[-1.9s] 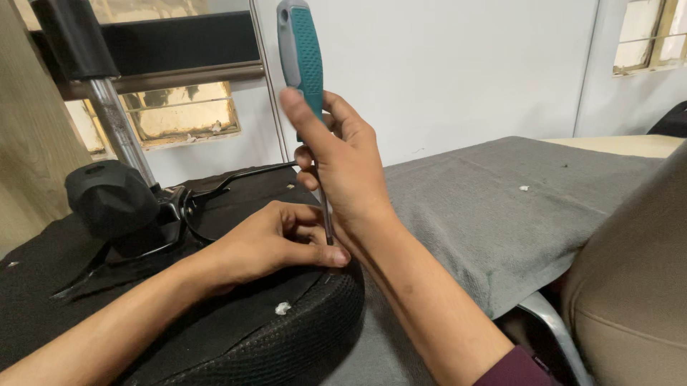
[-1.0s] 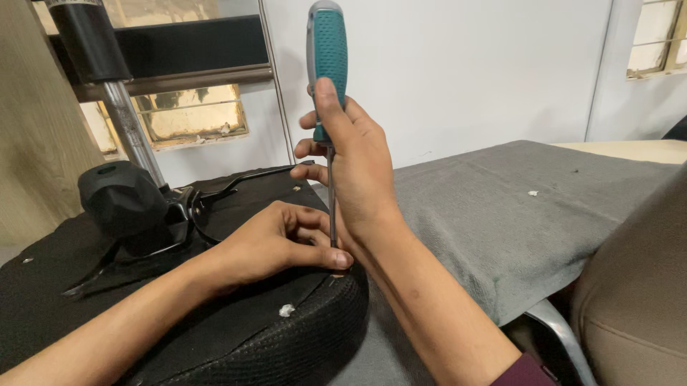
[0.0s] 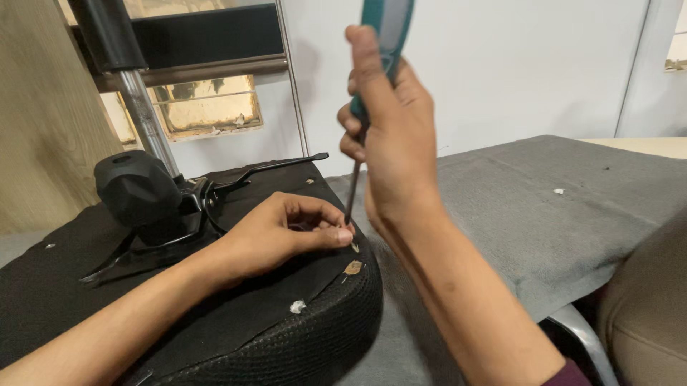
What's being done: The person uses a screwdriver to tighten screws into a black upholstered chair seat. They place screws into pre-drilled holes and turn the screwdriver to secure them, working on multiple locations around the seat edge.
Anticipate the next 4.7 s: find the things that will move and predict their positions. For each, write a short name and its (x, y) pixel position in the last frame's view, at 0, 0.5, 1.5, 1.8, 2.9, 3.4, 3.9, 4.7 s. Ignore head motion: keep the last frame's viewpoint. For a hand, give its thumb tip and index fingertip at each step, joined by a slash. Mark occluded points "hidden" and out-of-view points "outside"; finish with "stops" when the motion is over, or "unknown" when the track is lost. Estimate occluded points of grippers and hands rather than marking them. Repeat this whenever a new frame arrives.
teal and grey screwdriver: (370, 91) (339, 177) (398, 176) (382, 146) (339, 141) (325, 150) (347, 154) (347, 149)
metal screw: (354, 244) (321, 214) (376, 239) (376, 239) hidden hidden hidden hidden
left hand: (345, 239)/(344, 241) (307, 194)/(308, 199) (333, 221)/(340, 213) (345, 237)/(361, 227) (347, 243)/(360, 243) (345, 252)/(355, 252) (351, 254)/(355, 255) (347, 220)/(352, 219)
right hand: (366, 37)/(340, 53) (309, 200)/(310, 195) (381, 191)/(394, 188) (369, 129)/(362, 141) (349, 146)/(334, 146) (350, 149)/(322, 157) (346, 167)/(347, 159) (374, 144)/(344, 133)

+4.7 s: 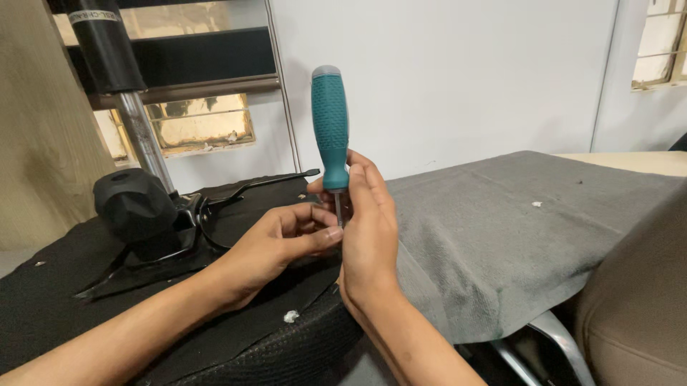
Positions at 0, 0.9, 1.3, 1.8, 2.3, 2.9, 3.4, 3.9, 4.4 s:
teal and grey screwdriver: (335, 166) (346, 157) (327, 168) (323, 164) (335, 165) (343, 165) (335, 167) (343, 164) (339, 161)
left hand: (335, 232)/(341, 231) (329, 215)/(351, 196) (330, 214)/(341, 210) (331, 219)/(347, 209) (334, 217)/(351, 214) (338, 218)/(354, 216) (336, 215)/(351, 216) (338, 216)/(358, 212) (338, 217)/(353, 214)
right hand: (359, 163)/(332, 152) (339, 152)/(345, 149) (341, 155)/(324, 159) (311, 166)/(328, 161) (311, 169)/(336, 160) (334, 166)/(339, 164) (317, 170)/(334, 166) (330, 165)/(349, 159) (325, 164)/(345, 155)

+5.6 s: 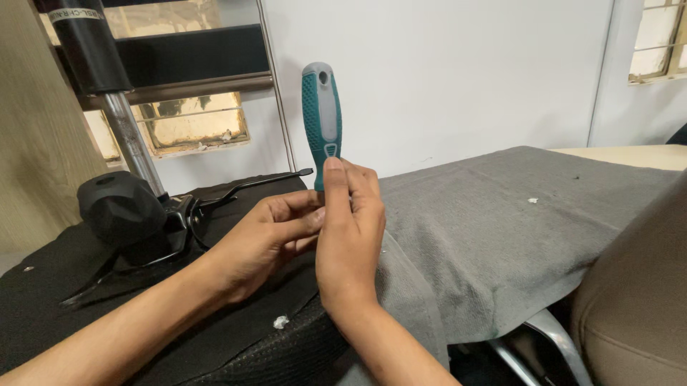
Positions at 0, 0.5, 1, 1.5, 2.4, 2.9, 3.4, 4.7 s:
right hand: (335, 156)/(321, 165) (338, 157)/(321, 160) (338, 161)/(320, 166) (334, 161)/(322, 167) (331, 158)/(317, 166) (322, 157)/(321, 156) (307, 163)/(317, 163) (309, 173)/(329, 153)

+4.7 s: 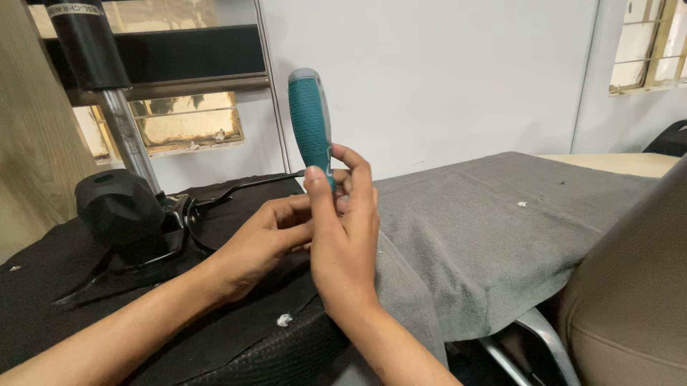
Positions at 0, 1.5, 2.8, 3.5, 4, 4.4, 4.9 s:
teal and grey screwdriver: (319, 167) (317, 167) (325, 167) (323, 172) (326, 170) (329, 171) (339, 172)
left hand: (322, 222)/(341, 215) (321, 223)/(337, 223) (322, 232)/(338, 227) (328, 229)/(337, 227) (332, 227)/(344, 229) (329, 226)/(347, 218) (332, 226)/(347, 228)
right hand: (312, 175)/(330, 157) (311, 174)/(310, 176) (329, 165)/(319, 156) (333, 171)/(328, 158) (347, 172)/(317, 174) (343, 169)/(336, 162) (348, 171)/(325, 171)

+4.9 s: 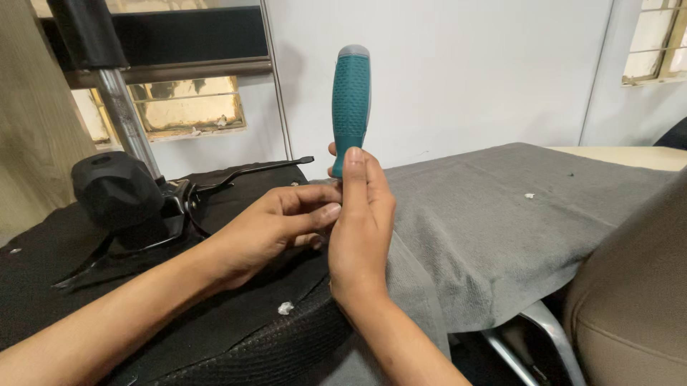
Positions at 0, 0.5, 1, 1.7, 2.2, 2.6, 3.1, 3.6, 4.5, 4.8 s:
teal and grey screwdriver: (347, 152) (342, 151) (333, 152) (344, 153) (335, 154) (328, 155) (316, 152) (312, 155) (334, 149) (330, 154)
left hand: (338, 209)/(353, 212) (336, 215)/(355, 205) (333, 214)/(348, 213) (334, 212)/(347, 207) (331, 210)/(344, 206) (334, 207)/(348, 205) (327, 198)/(343, 196) (327, 207)/(339, 205) (329, 218)/(347, 209) (328, 221)/(339, 209)
right hand: (356, 151)/(331, 152) (345, 153)/(336, 151) (344, 155)/(342, 138) (327, 158)/(336, 148) (321, 163)/(331, 154) (312, 164)/(328, 152) (315, 166)/(313, 162) (333, 152)/(317, 166) (327, 157)/(328, 153) (303, 166)/(324, 148)

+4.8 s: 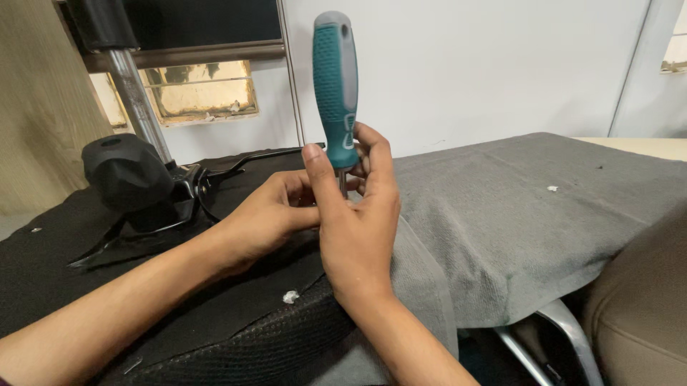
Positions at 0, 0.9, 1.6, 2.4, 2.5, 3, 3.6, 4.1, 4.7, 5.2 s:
teal and grey screwdriver: (341, 139) (302, 102) outside outside outside outside outside outside outside outside
left hand: (338, 210)/(350, 199) (302, 183)/(314, 176) outside outside outside outside outside outside outside outside
right hand: (313, 152)/(335, 134) (297, 102)/(292, 89) outside outside outside outside outside outside outside outside

